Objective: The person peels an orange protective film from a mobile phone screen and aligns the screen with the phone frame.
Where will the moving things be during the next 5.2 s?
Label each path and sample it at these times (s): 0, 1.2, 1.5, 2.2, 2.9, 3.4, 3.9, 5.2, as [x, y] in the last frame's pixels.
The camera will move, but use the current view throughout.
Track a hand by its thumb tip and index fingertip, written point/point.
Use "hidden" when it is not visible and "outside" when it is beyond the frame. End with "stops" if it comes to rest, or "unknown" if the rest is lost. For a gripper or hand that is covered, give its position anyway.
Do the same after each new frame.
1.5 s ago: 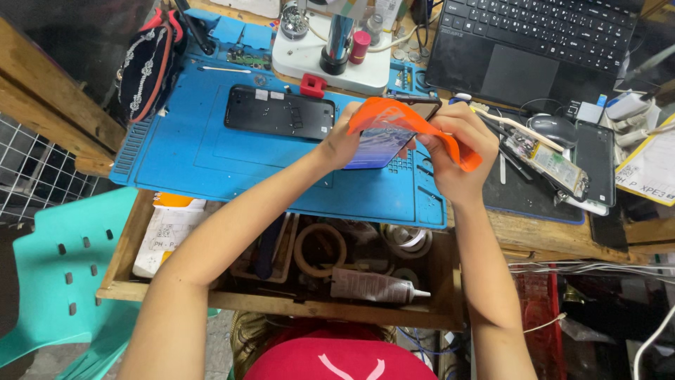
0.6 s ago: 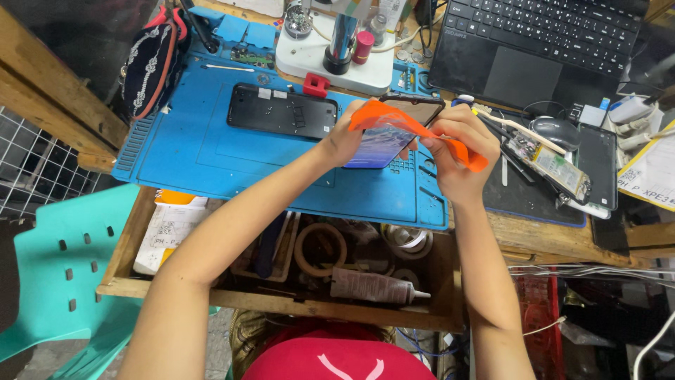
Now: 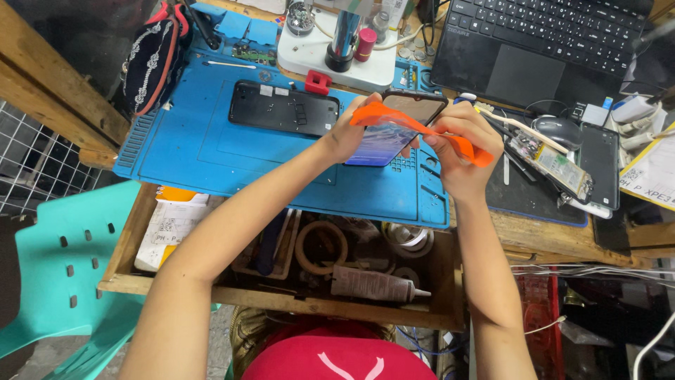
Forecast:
orange plastic film sheet: [416, 125] [430, 108] [419, 111] [413, 106] [408, 107] [401, 100] [409, 105] [393, 111]
left hand: [375, 94]/[410, 129] [383, 109]/[408, 126] [382, 107]/[409, 123] [372, 103]/[392, 100] [374, 107]/[395, 108] [377, 104]/[399, 101] [377, 106]/[401, 101] [373, 97]/[405, 102]
right hand: [421, 135]/[435, 129] [445, 131]/[455, 120] [464, 114]/[464, 114] [437, 126]/[446, 113] [433, 125]/[441, 111] [427, 127]/[435, 110] [448, 113]/[452, 104] [438, 89]/[455, 50]

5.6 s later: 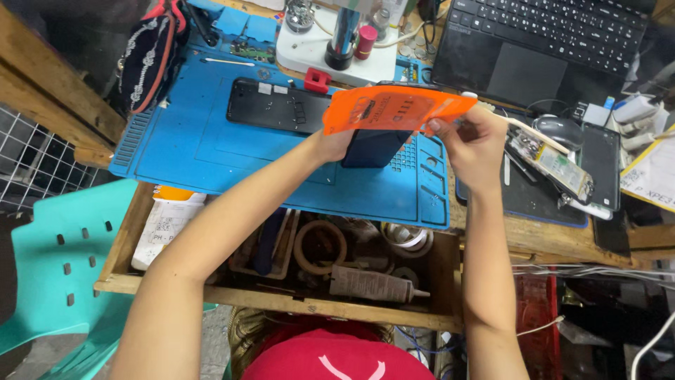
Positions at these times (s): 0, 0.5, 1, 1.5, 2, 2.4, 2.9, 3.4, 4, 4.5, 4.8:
orange plastic film sheet: [397, 110] [400, 104] [401, 100] [401, 102] [403, 96] [395, 99] [400, 96] [401, 95] [404, 97] [407, 103] [408, 98]
left hand: [369, 95]/[401, 107] [370, 97]/[389, 90] [369, 91]/[393, 87] [370, 90]/[401, 97] [366, 90]/[395, 103] [363, 89]/[397, 105] [367, 90]/[396, 103] [368, 88]/[397, 97] [367, 88]/[395, 97] [367, 89]/[391, 86] [362, 82]/[388, 78]
right hand: [431, 122]/[432, 113] [426, 125]/[432, 112] [423, 128]/[427, 121] [420, 130]/[422, 124] [418, 130]/[420, 123] [415, 127]/[418, 117] [416, 129]/[420, 121] [410, 132]/[417, 123] [408, 135]/[413, 130] [408, 137]/[411, 135] [409, 141]/[418, 117]

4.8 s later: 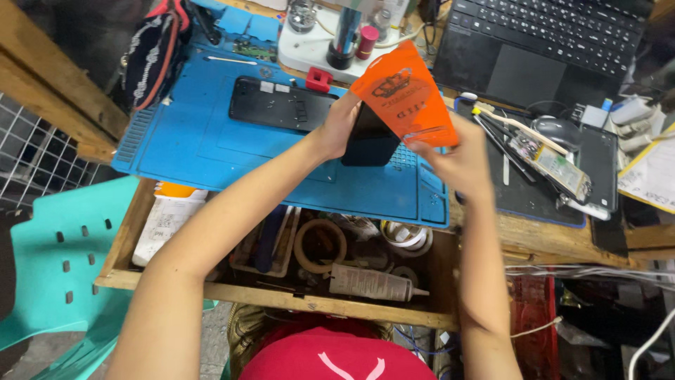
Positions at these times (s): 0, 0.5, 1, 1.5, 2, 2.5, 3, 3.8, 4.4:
orange plastic film sheet: [407, 99] [403, 107] [387, 115] [382, 121] [349, 116] [348, 110] [394, 112] stops
left hand: [362, 84]/[387, 79] [365, 91]/[391, 89] [372, 97]/[393, 90] [379, 97]/[398, 89] [378, 103]/[398, 102] [375, 102]/[391, 93] [361, 99]/[385, 91] [347, 113]/[363, 103] [347, 115]/[362, 111]
right hand: [408, 142]/[417, 119] [387, 80]/[382, 66] [364, 110]/[353, 97] [368, 108]/[352, 93] [353, 119]/[343, 112] [360, 128]/[344, 94] [427, 131]/[434, 111] [425, 128]/[426, 115] [424, 131]/[423, 119]

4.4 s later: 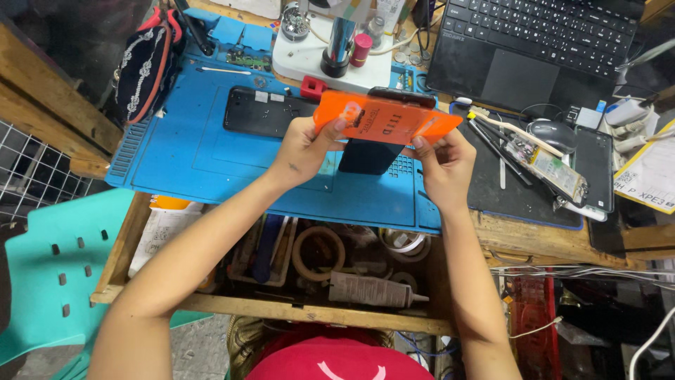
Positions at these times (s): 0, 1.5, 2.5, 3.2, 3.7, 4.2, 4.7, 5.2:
left hand: [340, 121]/[355, 116] [344, 125]/[358, 116] [346, 127]/[358, 114] [343, 129]/[356, 117] [344, 129]/[356, 120] [343, 129]/[355, 123] [347, 132]/[347, 111] [348, 138]/[351, 124]
right hand: [416, 136]/[415, 123] [413, 139]/[412, 131] [413, 142]/[410, 134] stops

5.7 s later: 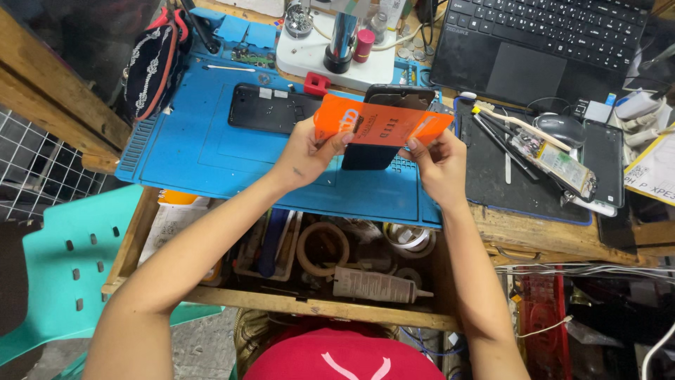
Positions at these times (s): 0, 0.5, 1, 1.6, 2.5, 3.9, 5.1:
orange plastic film sheet: [382, 125] [382, 127] [382, 129] [381, 132] [382, 133] [433, 82] [425, 117]
smartphone with cracked screen: [374, 151] [372, 154] [371, 154] [372, 155] [381, 125] [360, 128] [370, 114]
left hand: [349, 136]/[353, 123] [351, 137]/[352, 129] [351, 141]/[349, 130] [351, 140]/[340, 140] [316, 92]/[377, 93] [326, 58]/[393, 78] [349, 28]/[406, 40]
right hand: [411, 139]/[408, 131] [409, 142]/[407, 133] [410, 142]/[407, 134] [408, 142]/[406, 134] [410, 140]/[406, 130] [443, 125]/[453, 107] [412, 133]/[412, 122]

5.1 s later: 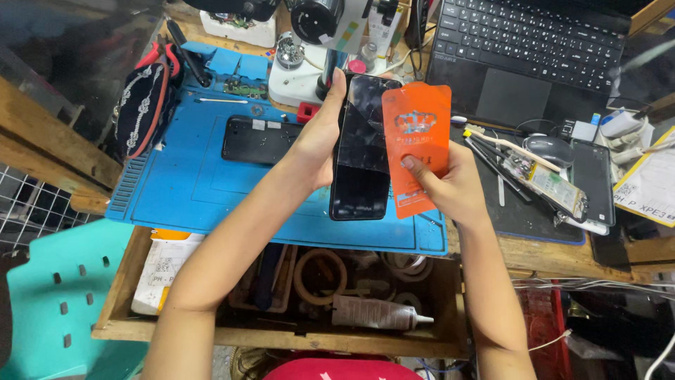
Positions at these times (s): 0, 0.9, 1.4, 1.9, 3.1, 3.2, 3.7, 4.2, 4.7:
orange plastic film sheet: [417, 148] [410, 158] [411, 163] [408, 164] [405, 168] stops
smartphone with cracked screen: [364, 148] [359, 156] [357, 156] [357, 158] [358, 163] stops
left hand: [340, 70]/[395, 78] [339, 82]/[382, 94] [336, 83]/[374, 97] [338, 88]/[365, 103] [343, 96]/[354, 117] [344, 96]/[354, 118] [346, 98]/[355, 116] [344, 97]/[364, 116] [343, 98]/[362, 119]
right hand: [405, 163]/[405, 152] [394, 172]/[395, 164] [392, 176]/[393, 167] [390, 176]/[391, 168] [391, 180]/[392, 172] stops

